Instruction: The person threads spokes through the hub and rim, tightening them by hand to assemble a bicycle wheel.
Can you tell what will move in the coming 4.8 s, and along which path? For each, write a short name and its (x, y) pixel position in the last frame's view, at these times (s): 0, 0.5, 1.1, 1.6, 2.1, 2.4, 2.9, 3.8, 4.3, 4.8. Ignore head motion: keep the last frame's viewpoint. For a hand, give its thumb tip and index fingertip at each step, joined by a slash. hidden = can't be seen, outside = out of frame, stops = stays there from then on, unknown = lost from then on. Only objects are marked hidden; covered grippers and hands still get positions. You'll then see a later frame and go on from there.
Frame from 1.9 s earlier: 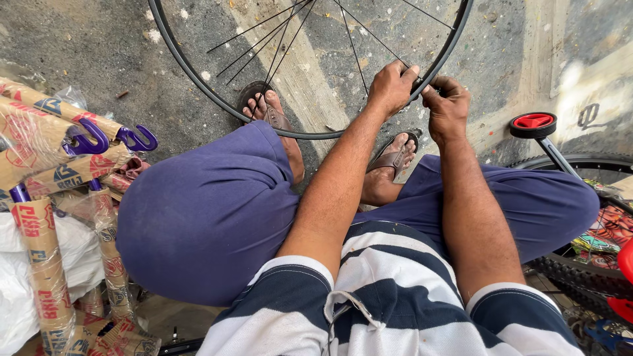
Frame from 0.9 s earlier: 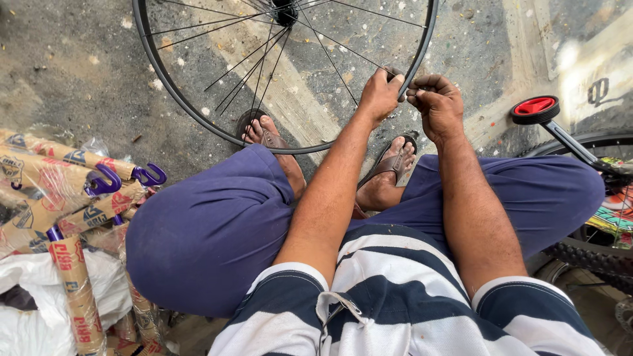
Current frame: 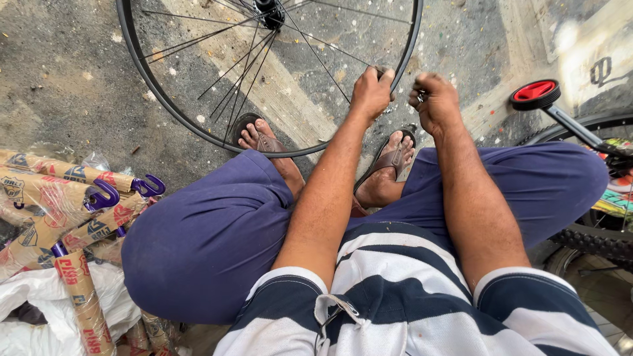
black spoked bicycle wheel: (270, 20) (271, 35) (268, 25) (272, 27) (283, 58) (288, 63) (290, 70) (289, 72) (288, 68) (284, 34)
left hand: (391, 71)/(385, 73) (392, 74)/(389, 73) (388, 73)/(377, 79) (383, 77)/(367, 87) (379, 84)/(375, 85) (389, 76)/(382, 77) (389, 76)/(382, 78) (388, 76)/(384, 79) (393, 78)/(385, 77) (393, 73)/(373, 66)
right hand: (424, 76)/(422, 79) (415, 82)/(413, 79) (399, 83)/(397, 78) (398, 81)/(393, 77) (416, 65)/(414, 62) (415, 93)/(414, 87) (397, 99)/(399, 91) (395, 98)/(397, 91) (397, 94)/(402, 86) (396, 89)/(399, 79)

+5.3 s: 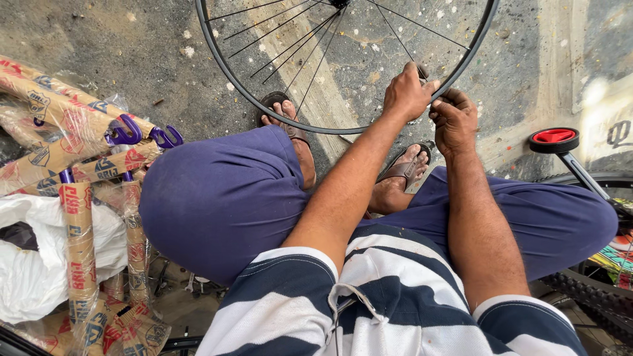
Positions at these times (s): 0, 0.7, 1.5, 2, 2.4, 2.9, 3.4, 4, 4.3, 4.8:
black spoked bicycle wheel: (341, 18) outside outside outside outside outside outside outside outside outside
left hand: (435, 84)/(419, 76) (423, 92)/(430, 82) (442, 67)/(435, 73) (444, 70)/(440, 71) outside outside outside outside outside outside
right hand: (438, 102)/(441, 90) (446, 88)/(441, 90) (456, 69)/(453, 73) (456, 66)/(451, 73) (456, 65)/(453, 72) (460, 61)/(454, 66) (453, 66)/(451, 68) (452, 64)/(452, 66) stops

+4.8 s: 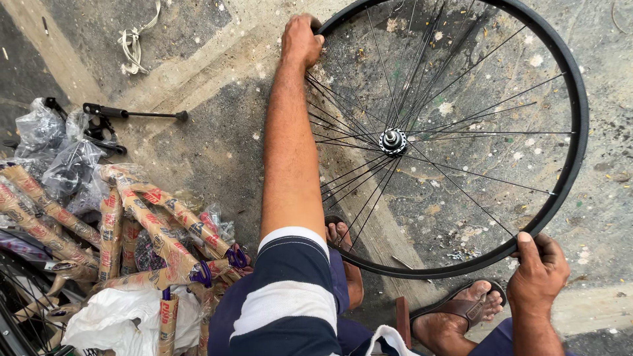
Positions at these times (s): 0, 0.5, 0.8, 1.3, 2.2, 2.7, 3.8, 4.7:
black spoked bicycle wheel: (393, 141) (394, 142) (393, 140) (393, 141) (395, 143) (406, 145) (396, 145) (396, 155)
left hand: (321, 41)/(320, 28) (318, 42)/(319, 32) (324, 30)/(326, 17) (357, 13)/outside outside (515, 7)/(511, 16) (447, 190)/(446, 178) (402, 185)/(395, 163)
right hand: (525, 236)/(525, 236) (529, 238)/(530, 237) (520, 233)/(521, 232) (516, 232)/(520, 227) (512, 231)/(517, 228) (513, 228)/(517, 226) (507, 229)/(517, 229) (481, 245)/(490, 253)

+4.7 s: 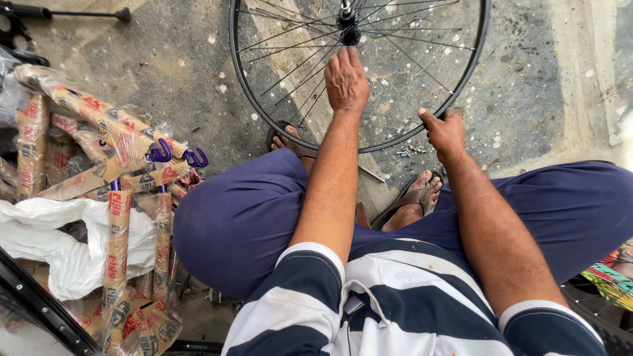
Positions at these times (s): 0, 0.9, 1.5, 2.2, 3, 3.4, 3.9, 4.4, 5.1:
black spoked bicycle wheel: (349, 30) (349, 28) (350, 26) (352, 26) (348, 34) (344, 36) (347, 38) (349, 55) (354, 86)
left hand: (355, 64)/(348, 41) (372, 54)/(361, 43) (327, 46)/(317, 32) (402, 67)/(401, 74) (322, 42)/(325, 40) (286, 68)/(287, 85) (413, 93)/(414, 95) (430, 111)/(425, 123) (452, 104)/(445, 112)
right hand: (421, 112)/(428, 122) (425, 109)/(430, 124) (419, 110)/(425, 113) (420, 113)/(416, 122) (418, 129)/(412, 139) (418, 122)/(413, 131) (407, 126)/(408, 125) (482, 130)/(480, 124) (463, 123)/(467, 117)

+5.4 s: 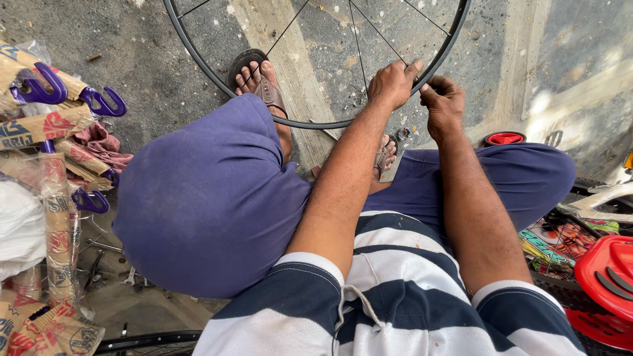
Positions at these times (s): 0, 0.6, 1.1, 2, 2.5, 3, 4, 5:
black spoked bicycle wheel: (316, 30) (311, 18) outside outside (309, 13) (294, 71) (306, 25) (328, 44)
left hand: (420, 63)/(406, 77) (414, 65)/(401, 81) (409, 65)/(401, 82) (413, 66)/(402, 67) (415, 64)/(400, 65) (411, 72)/(401, 81) (370, 66)/(352, 47) (420, 74)/(411, 72)
right hand: (422, 86)/(424, 81) (415, 90)/(418, 86) (410, 90)/(413, 86) (417, 92)/(416, 80) (421, 87)/(419, 80) (414, 88)/(419, 94) (407, 83)/(407, 77) (425, 94)/(429, 89)

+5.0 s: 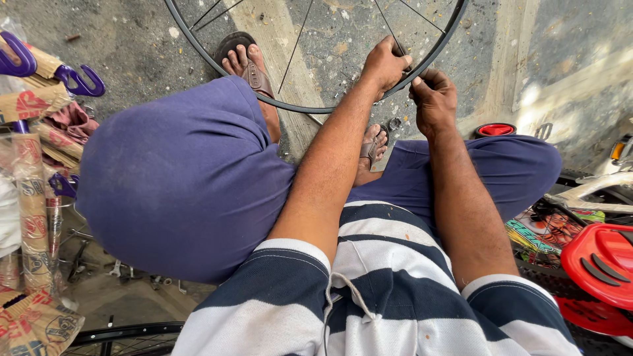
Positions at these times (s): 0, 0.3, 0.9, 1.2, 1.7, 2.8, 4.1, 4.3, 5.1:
black spoked bicycle wheel: (316, 28) (316, 28) (313, 25) (321, 6) outside outside outside outside outside
left hand: (409, 59)/(400, 57) (410, 59)/(401, 57) (406, 61)/(399, 59) (412, 57)/(395, 46) (413, 55)/(397, 43) (399, 60)/(396, 56) outside outside outside
right hand: (415, 79)/(418, 73) (413, 79)/(416, 75) (411, 78)/(416, 75) (409, 72)/(411, 68) (406, 76)/(411, 67) (409, 59)/(405, 65) (416, 49)/(411, 57) (416, 51)/(412, 60) (412, 55)/(408, 64)

